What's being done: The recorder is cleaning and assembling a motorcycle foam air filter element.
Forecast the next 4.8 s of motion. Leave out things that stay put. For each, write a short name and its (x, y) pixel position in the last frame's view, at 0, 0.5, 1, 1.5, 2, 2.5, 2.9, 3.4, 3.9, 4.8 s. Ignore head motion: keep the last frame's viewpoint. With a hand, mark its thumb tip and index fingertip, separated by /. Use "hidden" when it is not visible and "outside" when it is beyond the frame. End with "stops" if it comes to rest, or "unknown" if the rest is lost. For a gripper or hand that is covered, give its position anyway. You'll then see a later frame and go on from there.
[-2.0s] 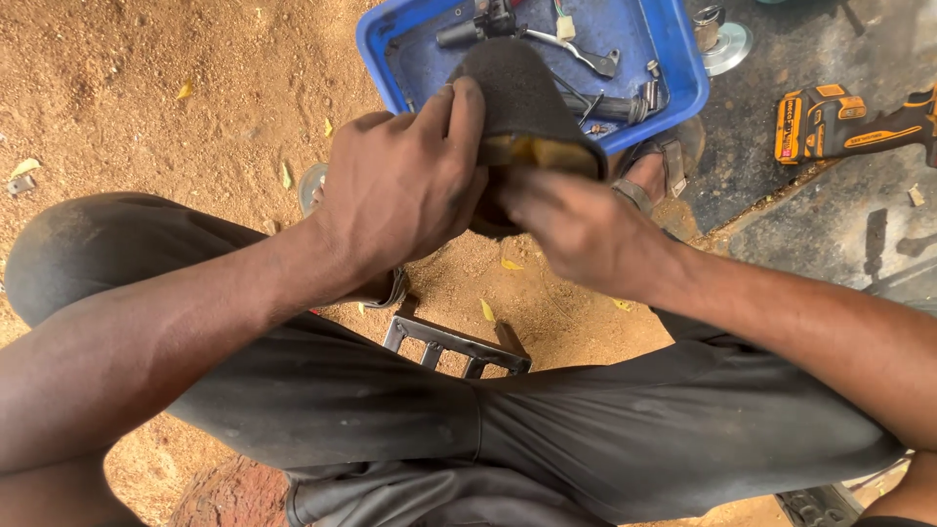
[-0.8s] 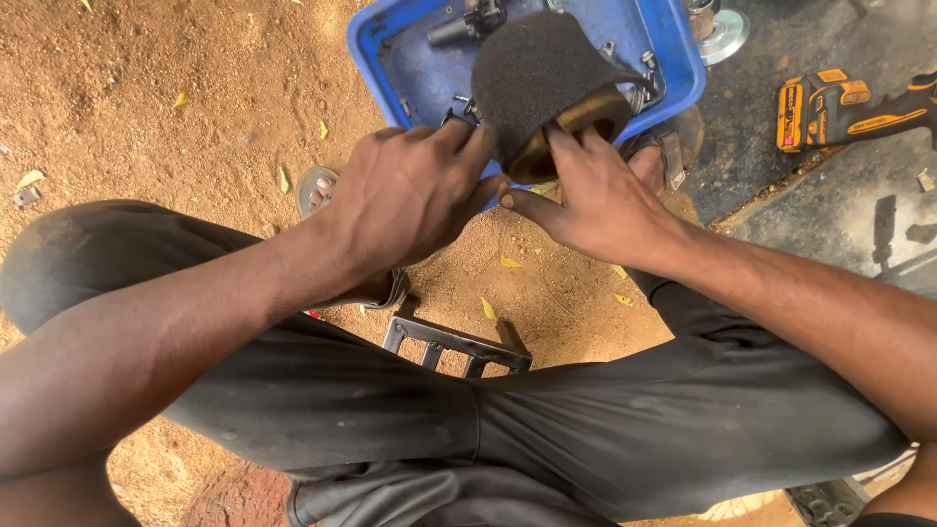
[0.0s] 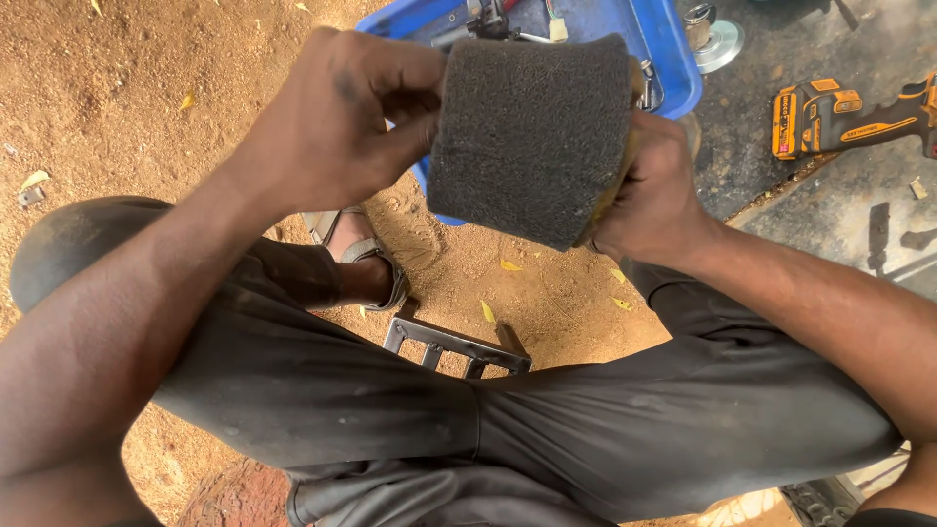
black foam air filter with yellow lining: (533, 139) (549, 159) (554, 158) (561, 164) (559, 173) (569, 125) (559, 127) (549, 137) (496, 108) (511, 70)
left hand: (423, 107)/(425, 129) (478, 207)/(488, 205) (477, 216)/(490, 190) (481, 228)/(489, 200) (461, 208)/(461, 194) (469, 108)/(490, 77) (489, 137)/(477, 105) (476, 125)/(451, 125) (428, 69)/(409, 72) (452, 93)/(431, 84)
right hand: (541, 193)/(560, 158) (559, 213)/(579, 132) (552, 250)/(563, 157) (581, 196)/(563, 172) (581, 226)/(561, 180) (569, 205)/(561, 180) (574, 201)/(565, 171) (590, 207)/(580, 170) (602, 176)/(599, 171) (578, 146)/(589, 59)

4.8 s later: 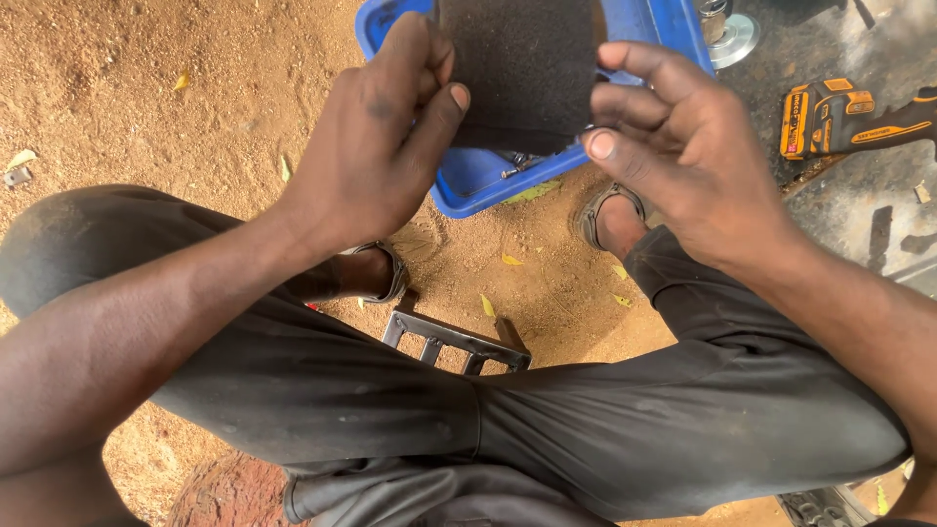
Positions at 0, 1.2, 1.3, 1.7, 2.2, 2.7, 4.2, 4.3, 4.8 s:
black foam air filter with yellow lining: (520, 66) (536, 71) (535, 71) (534, 75) (535, 72) (536, 77) (536, 95) stops
left hand: (457, 89)/(436, 79) (517, 157)/(470, 89) (517, 163)/(460, 101) (525, 171)/(464, 100) (525, 173)/(462, 99) (526, 171)/(462, 102) (523, 168)/(465, 113) (523, 166)/(466, 112) (516, 149)/(465, 110)
right hand: (588, 147)/(600, 55) (560, 167)/(557, 99) (557, 168)/(557, 100) (546, 180)/(552, 101) (549, 177)/(554, 109) (546, 174)/(553, 115) (547, 173)/(550, 131) (547, 172)/(547, 127) (549, 164)/(552, 124)

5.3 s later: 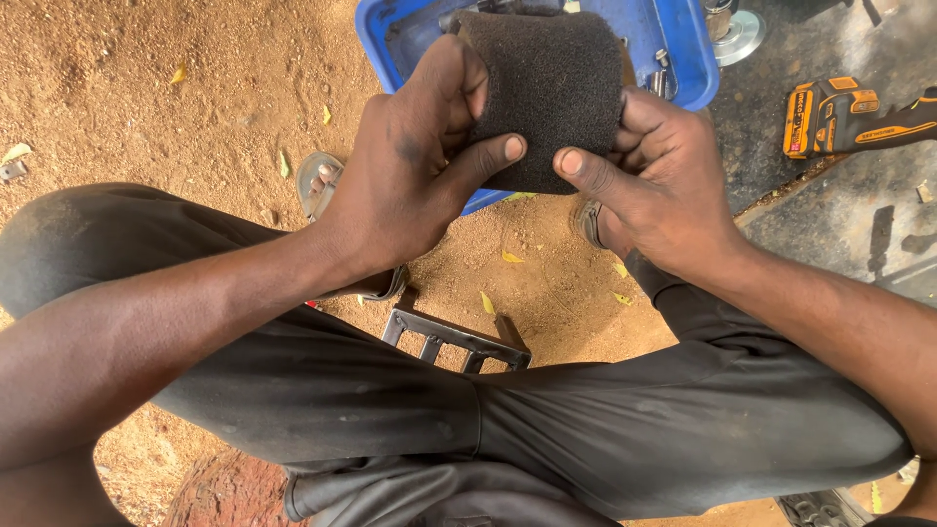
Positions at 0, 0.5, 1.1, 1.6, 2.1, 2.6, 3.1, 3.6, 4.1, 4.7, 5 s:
black foam air filter with yellow lining: (546, 100) (544, 108) (532, 122) (535, 110) (551, 107) (551, 99) (563, 88) (556, 111) (556, 107) (558, 110) (541, 101)
left hand: (519, 141)/(471, 114) (509, 128)/(467, 116) (492, 100)/(460, 107) (491, 100)/(461, 96) (524, 175)/(491, 70) (524, 169)/(483, 80) (526, 166)/(483, 48) (533, 173)/(502, 39) (529, 183)/(513, 47) (533, 157)/(504, 41) (517, 155)/(467, 11)
right hand: (563, 160)/(561, 125) (579, 141)/(575, 143) (581, 139)/(577, 169) (549, 182)/(554, 147) (579, 153)/(566, 120) (581, 148)/(576, 113) (578, 135)/(592, 82) (578, 136)/(572, 95) (581, 148)/(570, 106) (588, 149)/(579, 101) (583, 143)/(576, 113)

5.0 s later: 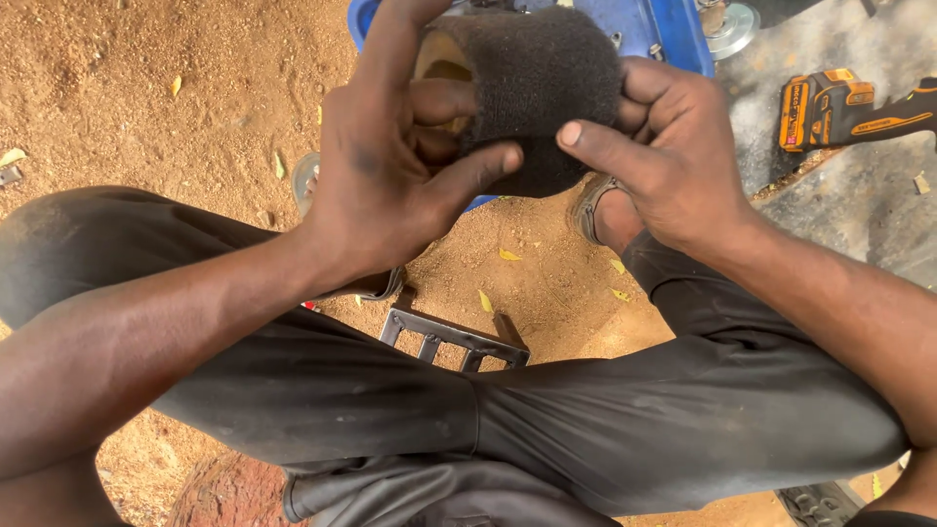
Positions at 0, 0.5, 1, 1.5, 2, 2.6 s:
black foam air filter with yellow lining: (527, 97) (541, 99) (545, 100) (553, 83) (548, 86) (534, 107)
left hand: (503, 152)/(445, 7) (485, 102)/(454, 36) (489, 109)/(461, 44) (494, 108)/(468, 48) (494, 111)/(463, 48) (481, 90)/(455, 76)
right hand: (572, 138)/(565, 108) (564, 141)/(561, 93) (569, 138)/(579, 81) (546, 133)/(580, 75) (559, 136)/(569, 97) (607, 93)/(598, 144)

